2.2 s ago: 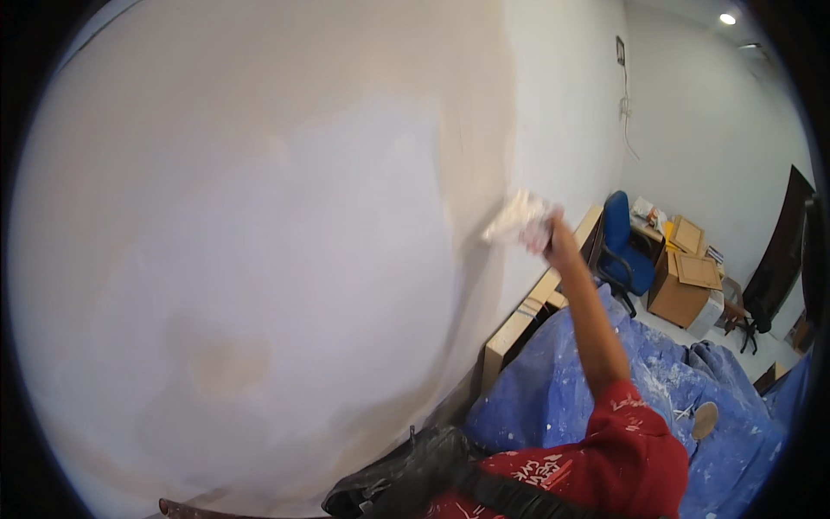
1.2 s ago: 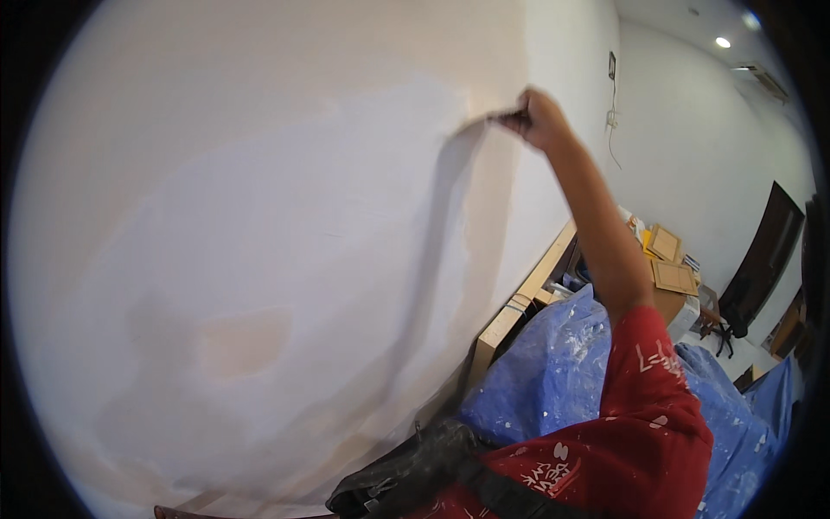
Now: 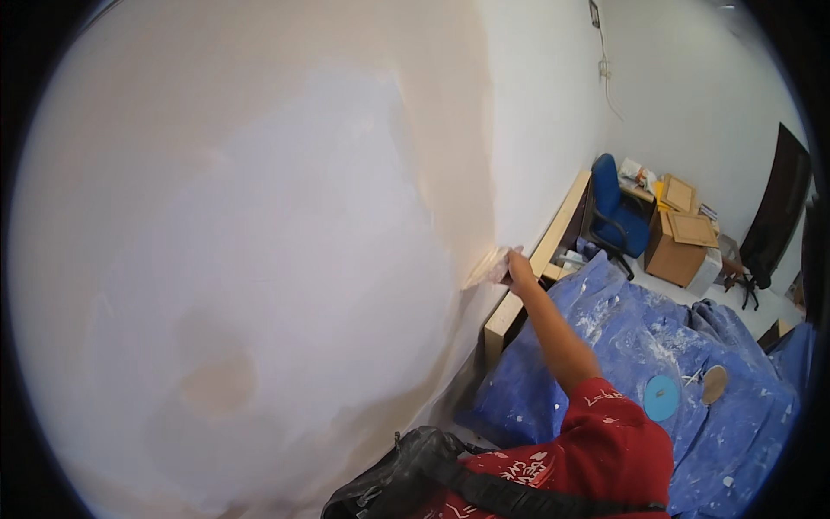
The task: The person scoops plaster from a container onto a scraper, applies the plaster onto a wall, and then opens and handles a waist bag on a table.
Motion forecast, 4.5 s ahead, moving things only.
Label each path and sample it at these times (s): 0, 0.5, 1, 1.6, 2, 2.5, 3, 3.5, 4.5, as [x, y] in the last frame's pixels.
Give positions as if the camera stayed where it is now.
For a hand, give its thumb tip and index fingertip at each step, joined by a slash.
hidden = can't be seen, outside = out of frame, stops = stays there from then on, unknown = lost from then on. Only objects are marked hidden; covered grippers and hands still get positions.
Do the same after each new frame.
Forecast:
wide plaster scraper with red grip: [492, 267] [469, 20] [523, 78] [491, 180] [503, 31] [487, 111] [520, 178] [505, 65] [498, 310]
right hand: [506, 253]/[499, 253] [487, 2]/[478, 6] [536, 72]/[531, 66] [510, 206]/[497, 185] [525, 57]/[507, 33] [511, 134]/[489, 114] [533, 194]/[529, 186] [524, 83]/[509, 64] [504, 301]/[501, 302]

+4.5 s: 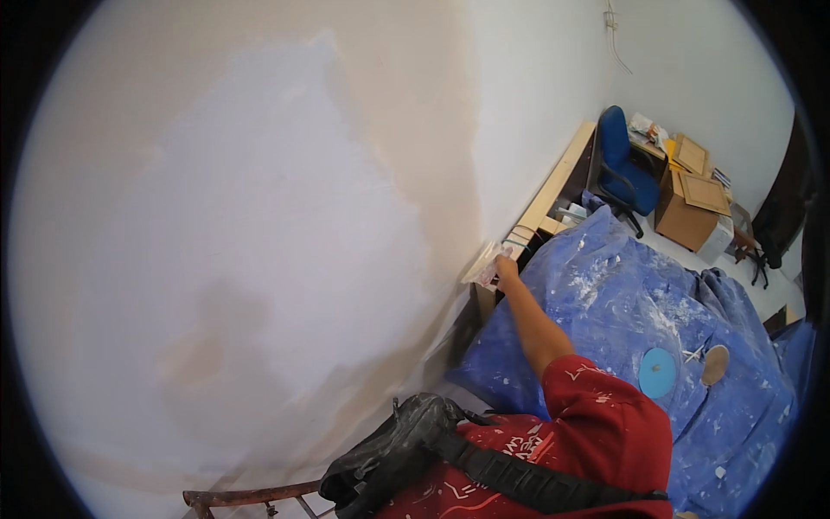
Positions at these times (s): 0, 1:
wide plaster scraper with red grip: [488, 266] [440, 30]
right hand: [494, 257]/[491, 257] [439, 3]/[436, 6]

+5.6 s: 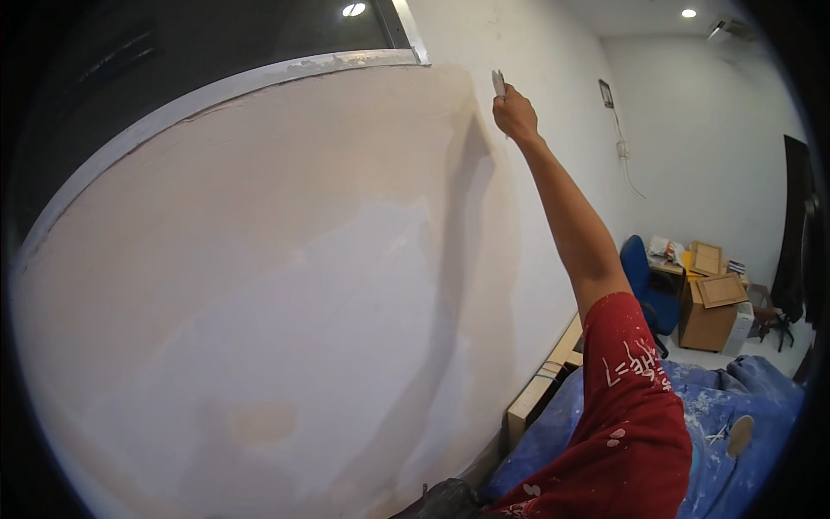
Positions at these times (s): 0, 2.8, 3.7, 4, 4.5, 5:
wide plaster scraper with red grip: [498, 84] [521, 107] [480, 96] [479, 75] [482, 186] [453, 76]
right hand: [497, 96]/[500, 86] [525, 109]/[529, 97] [486, 111]/[483, 90] [493, 87]/[488, 72] [505, 188]/[493, 176] [477, 91]/[464, 76]

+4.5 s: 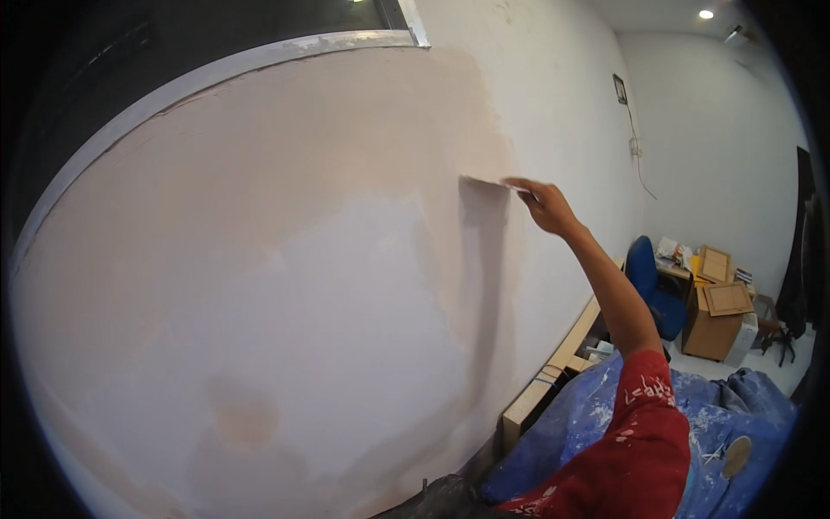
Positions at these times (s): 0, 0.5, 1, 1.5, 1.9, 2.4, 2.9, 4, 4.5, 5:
wide plaster scraper with red grip: [495, 182] [467, 60] [443, 67] [420, 76] [390, 176] [463, 68] [170, 146] [397, 233] [375, 245] [457, 87]
right hand: [520, 185]/[509, 171] [493, 78]/[479, 61] [474, 88]/[454, 71] [456, 97]/[433, 74] [434, 190]/[402, 169] [460, 83]/[465, 68] [194, 160]/[200, 138] [445, 239]/[410, 222] [409, 267]/[380, 241] [455, 98]/[460, 80]

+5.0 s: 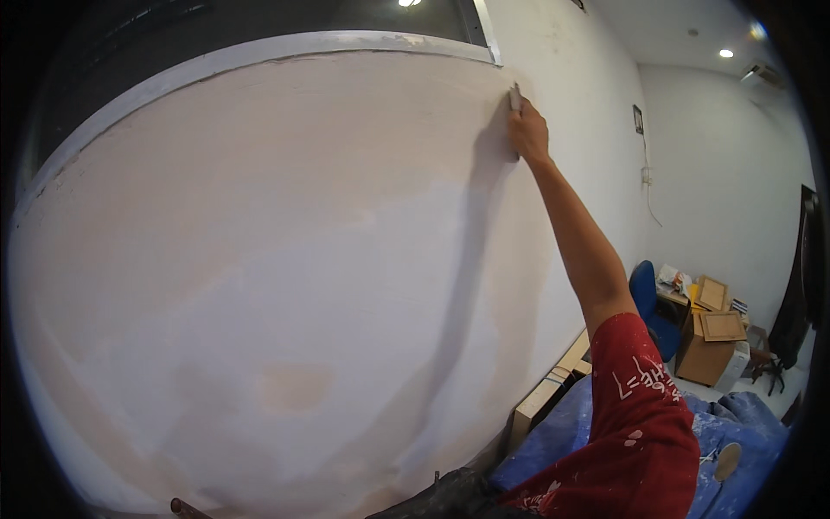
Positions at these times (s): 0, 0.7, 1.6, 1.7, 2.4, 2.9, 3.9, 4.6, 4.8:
wide plaster scraper with red grip: [515, 101] [511, 102] [550, 129] [559, 136] [502, 164] [512, 128] [482, 174] [439, 182] [426, 233]
right hand: [514, 110]/[517, 95] [508, 105]/[507, 96] [553, 141]/[556, 124] [563, 140]/[564, 126] [515, 181]/[511, 163] [521, 158]/[517, 135] [510, 183]/[501, 168] [479, 200]/[468, 180] [452, 225]/[438, 213]

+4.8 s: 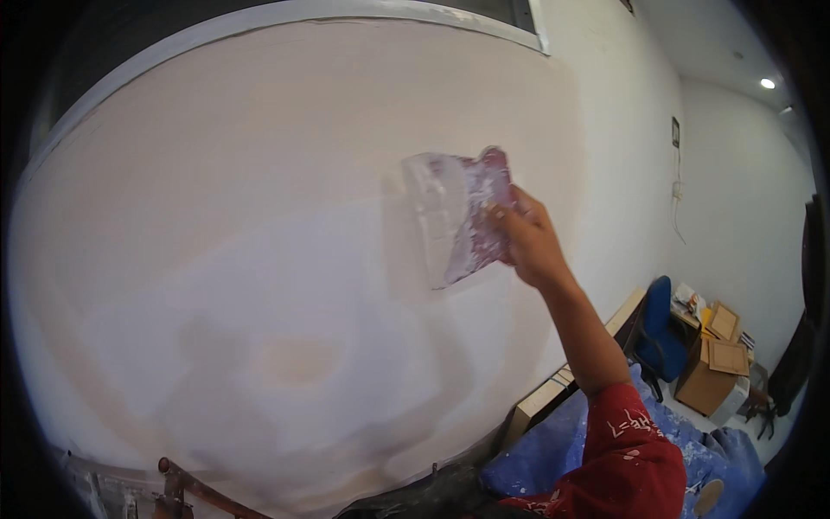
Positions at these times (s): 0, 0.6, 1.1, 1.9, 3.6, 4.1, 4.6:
wide plaster scraper with red grip: [458, 215] [461, 82] [379, 56] [423, 31] outside outside [549, 5]
left hand: [187, 507]/[166, 504] [190, 510]/[177, 508] [189, 508]/[179, 512] [190, 511]/[178, 512] [192, 512]/[172, 511] [209, 508]/[194, 513] [211, 501]/[196, 505]
right hand: [486, 210]/[473, 195] [487, 129]/[477, 87] [406, 102]/[383, 68] [433, 78]/[428, 44] outside unknown

